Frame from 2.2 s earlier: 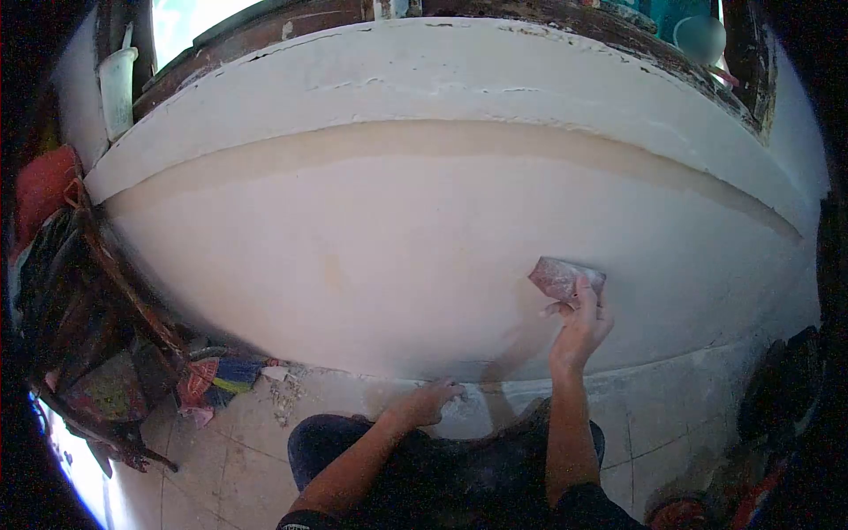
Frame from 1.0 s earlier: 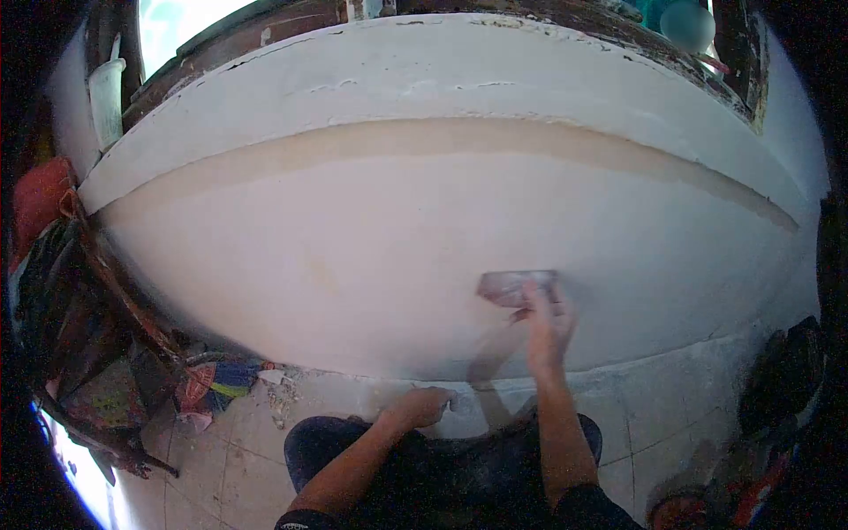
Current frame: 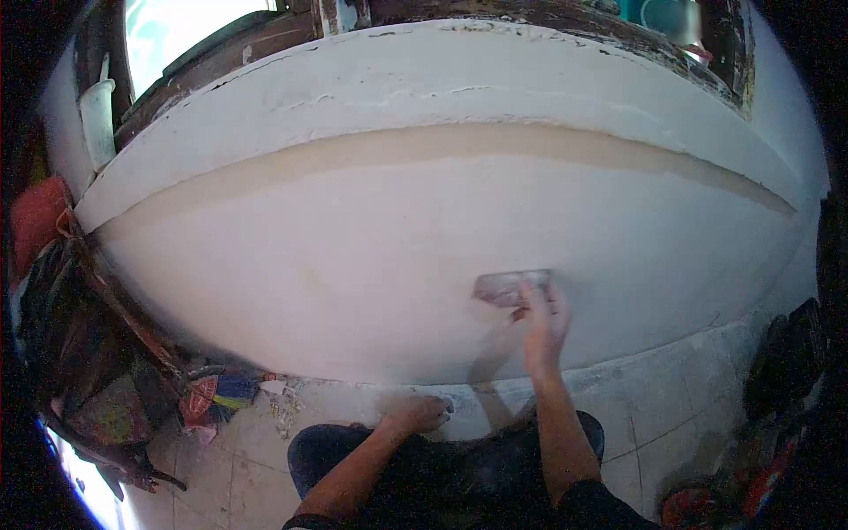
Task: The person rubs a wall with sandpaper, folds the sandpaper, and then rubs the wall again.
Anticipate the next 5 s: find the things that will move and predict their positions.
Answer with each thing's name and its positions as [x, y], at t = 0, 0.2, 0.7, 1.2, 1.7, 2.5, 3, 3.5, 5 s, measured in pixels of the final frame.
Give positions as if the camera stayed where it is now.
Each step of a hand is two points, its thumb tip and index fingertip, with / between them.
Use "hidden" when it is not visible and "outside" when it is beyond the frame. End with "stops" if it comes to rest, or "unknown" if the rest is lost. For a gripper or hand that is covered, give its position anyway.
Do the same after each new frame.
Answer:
reddish-brown sandpaper: [511, 288] [480, 296] [483, 296] [466, 302] [476, 299] [555, 278] [540, 279] [529, 282] [462, 306]
right hand: [533, 284]/[524, 282] [497, 294]/[491, 295] [499, 292]/[493, 294] [481, 301]/[477, 300] [498, 293]/[492, 296] [570, 273]/[561, 273] [553, 276]/[544, 278] [542, 280]/[536, 280] [477, 302]/[472, 307]

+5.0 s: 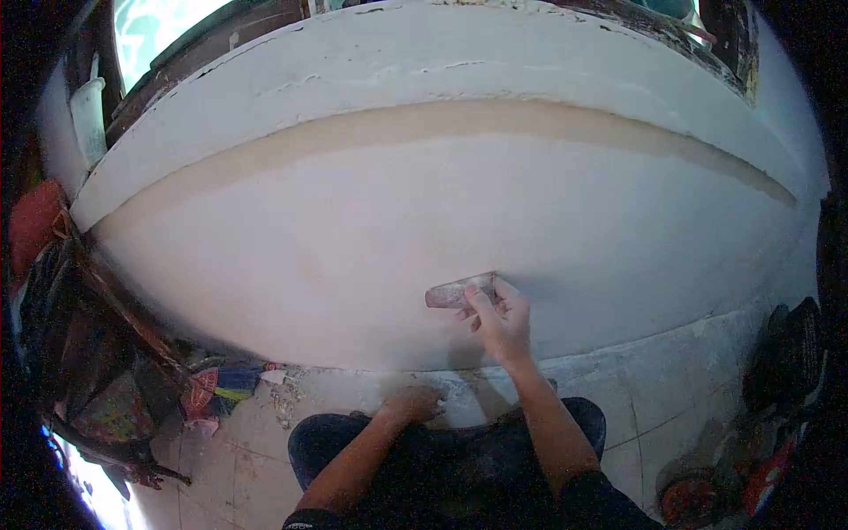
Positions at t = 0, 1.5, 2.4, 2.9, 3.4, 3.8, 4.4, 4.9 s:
reddish-brown sandpaper: [461, 291] [531, 264] [516, 262] [513, 264] [471, 275] [455, 296] [457, 295] [438, 307]
right hand: [477, 287]/[472, 292] [552, 259]/[541, 263] [530, 256]/[520, 263] [527, 258]/[521, 262] [476, 278]/[474, 281] [465, 292]/[460, 297] [467, 291]/[464, 297] [447, 301]/[444, 309]

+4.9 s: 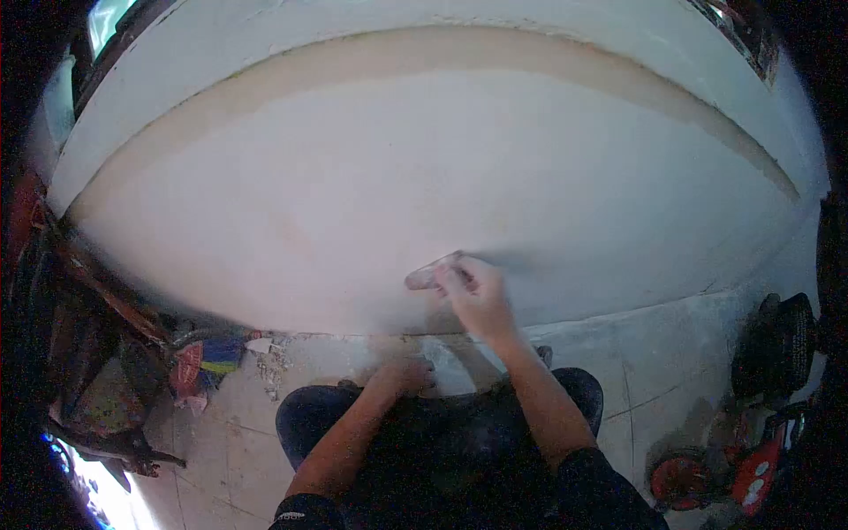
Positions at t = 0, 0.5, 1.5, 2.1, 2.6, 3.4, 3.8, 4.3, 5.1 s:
reddish-brown sandpaper: [435, 272] [442, 271] [442, 267] [432, 264] [431, 266] [433, 291] [432, 309] [432, 316] [426, 315]
left hand: [427, 387]/[426, 378] [432, 381]/[426, 371] [429, 383]/[425, 375] [428, 384]/[422, 374] [430, 384]/[425, 367] [440, 326]/[443, 310] [420, 309]/[428, 300] [432, 316]/[429, 300] [427, 316]/[421, 299]
right hand: [446, 265]/[442, 274] [460, 262]/[455, 266] [461, 261]/[456, 264] [442, 264]/[436, 265] [449, 264]/[445, 269] [450, 289]/[444, 292] [435, 317]/[434, 313] [439, 306]/[437, 316] [434, 298]/[432, 306]

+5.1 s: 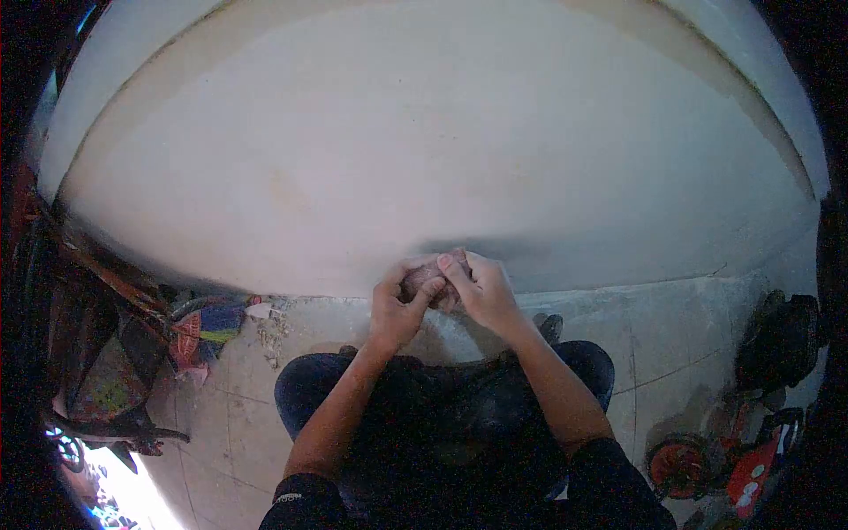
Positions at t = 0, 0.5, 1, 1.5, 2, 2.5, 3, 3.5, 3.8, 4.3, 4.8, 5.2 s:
reddish-brown sandpaper: [436, 278] [435, 280] [484, 225] [510, 180] [538, 196] [633, 180] [587, 163] [566, 181] [645, 185] [626, 184] [610, 183] [512, 197]
left hand: [438, 280]/[430, 261] [433, 280]/[427, 260] [439, 282]/[440, 267] [441, 352]/[436, 337] [454, 347]/[442, 328] [444, 359]/[440, 332] [445, 351]/[441, 326] [445, 350]/[436, 329] [447, 361]/[436, 333] [447, 360]/[440, 335] [441, 339]/[448, 314] [456, 350]/[448, 320]
right hand: [445, 260]/[443, 268] [443, 269]/[439, 274] [497, 228]/[492, 234] [524, 174]/[518, 194] [551, 185]/[543, 194] [656, 171]/[641, 185] [601, 162]/[580, 171] [597, 165]/[568, 178] [670, 179]/[652, 173] [657, 172]/[631, 170] [637, 174]/[616, 173] [531, 191]/[511, 197]

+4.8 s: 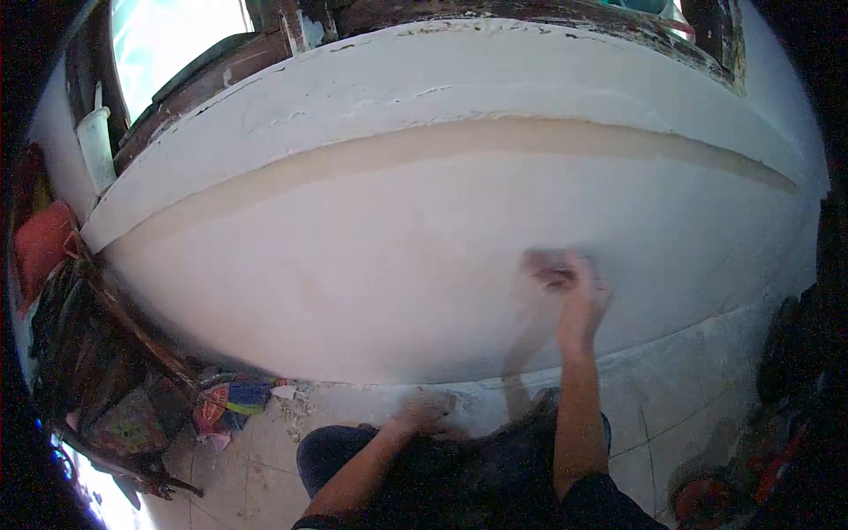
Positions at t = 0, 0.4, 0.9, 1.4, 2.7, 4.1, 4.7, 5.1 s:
reddish-brown sandpaper: [551, 266] [471, 292] [461, 290] [475, 282] [527, 267] [540, 269] [490, 287] [567, 265]
left hand: [446, 415]/[451, 393] [458, 422]/[451, 398] [451, 421]/[443, 403] [450, 424]/[439, 411] [450, 427]/[446, 416] [442, 417]/[453, 410] stops
right hand: [571, 254]/[557, 257] [482, 286]/[473, 291] [475, 284]/[466, 286] [493, 271]/[479, 272] [545, 255]/[529, 258] [570, 255]/[560, 256] [509, 278]/[502, 281] [590, 255]/[574, 256]

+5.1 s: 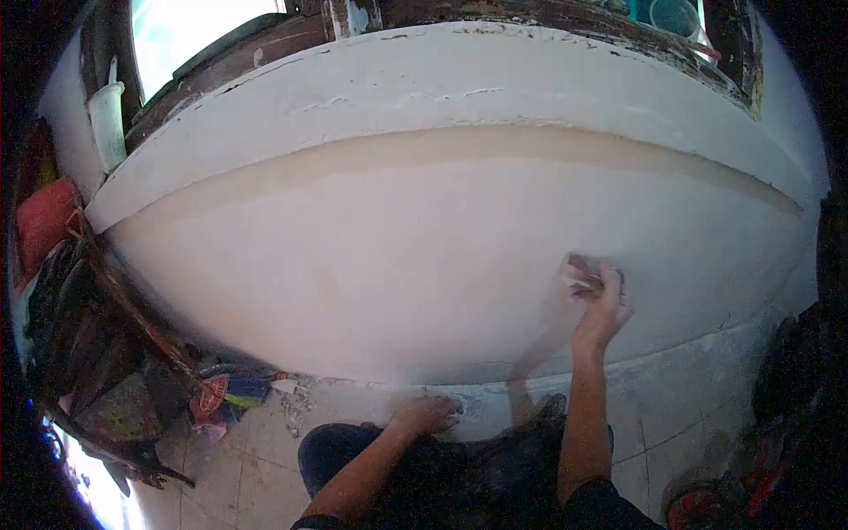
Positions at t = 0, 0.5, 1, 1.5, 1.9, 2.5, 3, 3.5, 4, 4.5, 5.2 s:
reddish-brown sandpaper: [588, 274] [605, 273] [572, 274] [547, 279] [509, 291] [517, 285] [501, 291] [530, 289] [550, 287] [568, 282] [476, 305]
right hand: [611, 266]/[595, 266] [627, 266]/[613, 263] [592, 261]/[575, 260] [566, 270]/[550, 266] [542, 280]/[531, 277] [548, 277]/[534, 268] [537, 279]/[524, 280] [546, 280]/[534, 284] [567, 273]/[552, 276] [582, 269]/[573, 272] [480, 295]/[477, 297]

